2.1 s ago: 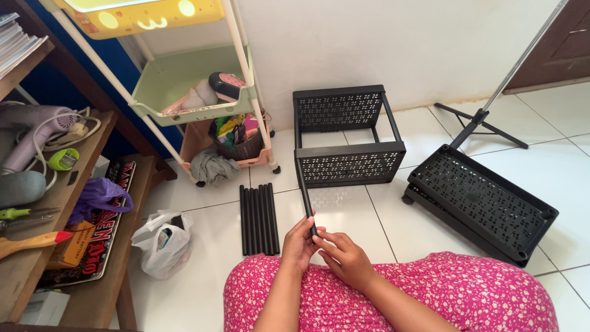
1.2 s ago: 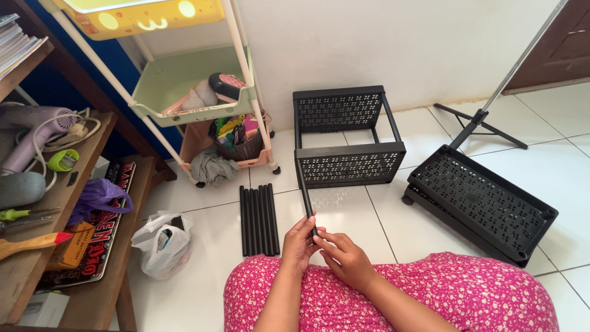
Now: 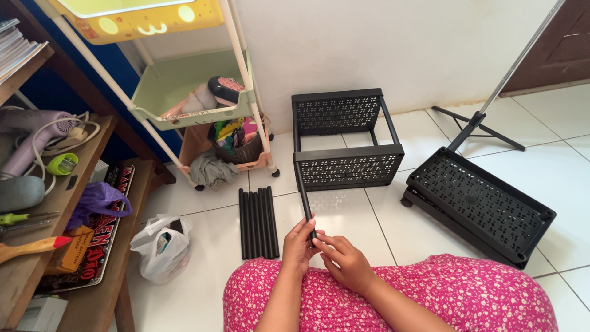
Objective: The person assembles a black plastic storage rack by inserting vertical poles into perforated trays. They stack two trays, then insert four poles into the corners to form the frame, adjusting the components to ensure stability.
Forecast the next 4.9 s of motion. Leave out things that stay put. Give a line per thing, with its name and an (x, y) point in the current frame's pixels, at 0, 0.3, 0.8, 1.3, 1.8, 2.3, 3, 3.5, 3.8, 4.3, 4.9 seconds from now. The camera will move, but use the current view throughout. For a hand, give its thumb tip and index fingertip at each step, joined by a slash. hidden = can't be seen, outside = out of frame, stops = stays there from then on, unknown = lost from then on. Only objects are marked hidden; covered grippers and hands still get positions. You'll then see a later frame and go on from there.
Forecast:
left hand: (312, 221)/(314, 216) (312, 220)/(314, 215) (310, 208)/(299, 195) (307, 195)/(297, 185) (307, 193)/(298, 182) (305, 193)/(298, 183) (301, 189)/(307, 187) (296, 183)/(308, 182) (300, 189)/(308, 190) (296, 181)/(303, 193) (283, 219)/(279, 220)
right hand: (324, 256)/(315, 239) (325, 255)/(315, 239) (326, 236)/(318, 217) (317, 171)/(318, 150) (305, 162)/(310, 148) (305, 168)/(310, 150) (307, 162)/(307, 153) (304, 160)/(307, 149) (299, 150)/(309, 155) (298, 149)/(308, 158) (339, 160)/(340, 144)

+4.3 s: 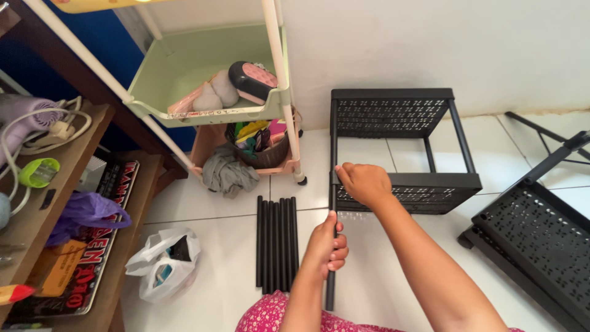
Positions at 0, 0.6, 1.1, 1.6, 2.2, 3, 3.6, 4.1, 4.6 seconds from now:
black plastic pole: (295, 241) (295, 241) (296, 244) (285, 200) (529, 269) (483, 265) (489, 254) stops
left hand: (331, 210)/(339, 229) (304, 240)/(299, 238) (299, 242)/(297, 241) (297, 223)/(281, 209) (493, 236)/(486, 227) (438, 192)/(446, 170) (440, 191)/(447, 171) (438, 193)/(447, 173) (481, 174)/(475, 160)
right hand: (338, 167)/(348, 177) (399, 200)/(403, 177) (474, 268)/(481, 247) (471, 259)/(475, 245) (524, 249)/(515, 236) (474, 249)/(481, 238) (479, 240)/(485, 228) (480, 238)/(483, 226) (479, 235)/(482, 223)

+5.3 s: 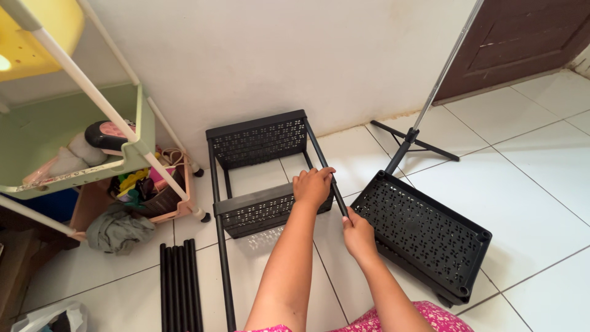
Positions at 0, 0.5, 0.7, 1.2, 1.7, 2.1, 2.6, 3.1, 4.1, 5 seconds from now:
black two-tray plastic rack: (267, 174) (266, 173) (266, 173) (266, 174) (265, 173) (263, 174) (262, 173) (263, 170) (284, 159) (274, 164)
black plastic pole: (225, 274) (221, 271) (220, 272) (218, 268) (222, 261) (223, 261) (221, 259) (213, 266) (262, 291) outside
black plastic pole: (350, 227) (352, 229) (351, 229) (349, 233) (347, 227) (348, 227) (349, 229) (344, 225) (264, 237) (247, 241)
left hand: (329, 176)/(332, 173) (327, 176)/(331, 174) (327, 177)/(331, 175) (325, 162)/(315, 169) (326, 163)/(320, 174) (325, 164)/(320, 176) (325, 164)/(320, 176) (319, 155)/(312, 165) (248, 144)/(255, 156) (216, 255)/(214, 252)
right hand: (344, 218)/(347, 208) (344, 217)/(343, 209) (344, 216)/(342, 209) (342, 227)/(348, 229) (346, 222)/(347, 232) (347, 217)/(346, 234) (348, 216)/(346, 232) (342, 207)/(330, 224) (348, 203)/(337, 208) (317, 242)/(318, 237)

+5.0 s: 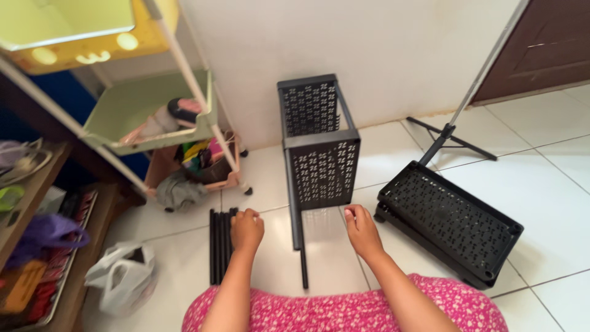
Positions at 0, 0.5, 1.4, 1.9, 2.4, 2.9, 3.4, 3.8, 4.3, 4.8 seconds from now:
black plastic pole: (238, 241) (238, 241) (250, 232) (285, 181) (387, 194) (378, 202) (375, 206) (373, 204) (371, 201) (369, 198)
left hand: (258, 220)/(256, 218) (241, 251)/(234, 248) (253, 242)/(249, 246) (291, 182)/(288, 182) (381, 204)/(364, 200) (327, 148)/(328, 128) stops
right hand: (348, 212)/(348, 209) (341, 225)/(340, 222) (348, 215)/(346, 212) (377, 196)/(368, 196) (386, 193)/(387, 177) (376, 199)/(378, 187) (373, 201)/(374, 189) (372, 198)/(372, 187) (371, 200)/(374, 183) (368, 197)/(371, 180)

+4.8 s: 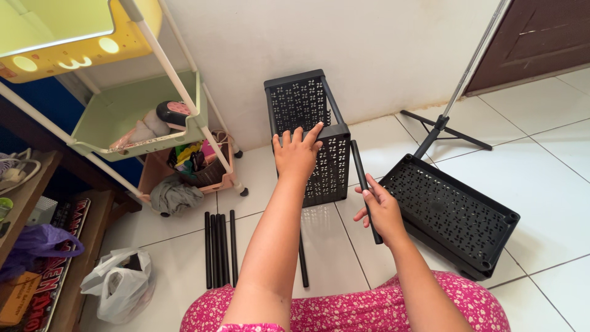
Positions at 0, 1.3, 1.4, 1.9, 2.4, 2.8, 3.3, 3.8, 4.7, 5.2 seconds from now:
black plastic pole: (302, 251) (303, 252) (304, 252) (303, 250) (313, 270) stops
left hand: (320, 143)/(319, 121) (319, 143)/(318, 121) (319, 143)/(318, 121) (319, 143)/(318, 125) (346, 128)/(331, 125) stops
right hand: (365, 191)/(368, 174) (366, 193)/(365, 175) (365, 193)/(364, 174) (365, 184)/(363, 167) (365, 180)/(364, 165) (364, 181)/(363, 165) (371, 175)/(364, 165) (370, 191)/(368, 172) (369, 186)/(360, 194) (369, 183)/(358, 192)

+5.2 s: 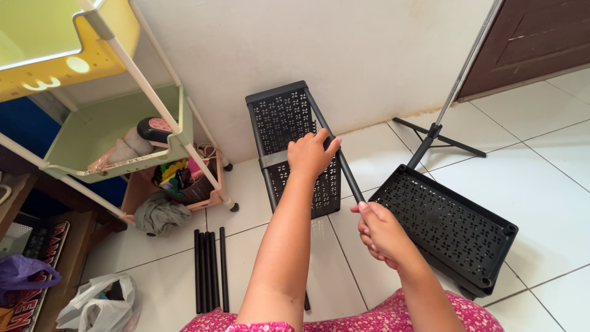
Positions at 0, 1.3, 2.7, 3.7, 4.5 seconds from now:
black plastic pole: (271, 196) (270, 196) (271, 195) (263, 228) (259, 203)
left hand: (338, 141)/(326, 139) (338, 140)/(323, 140) (332, 135)/(319, 141) (322, 121)/(311, 122) (318, 134)/(315, 132)
right hand: (362, 204)/(351, 213) (357, 214)/(363, 200) (357, 211)/(362, 191) (356, 209)/(358, 192) (349, 207)/(350, 187)

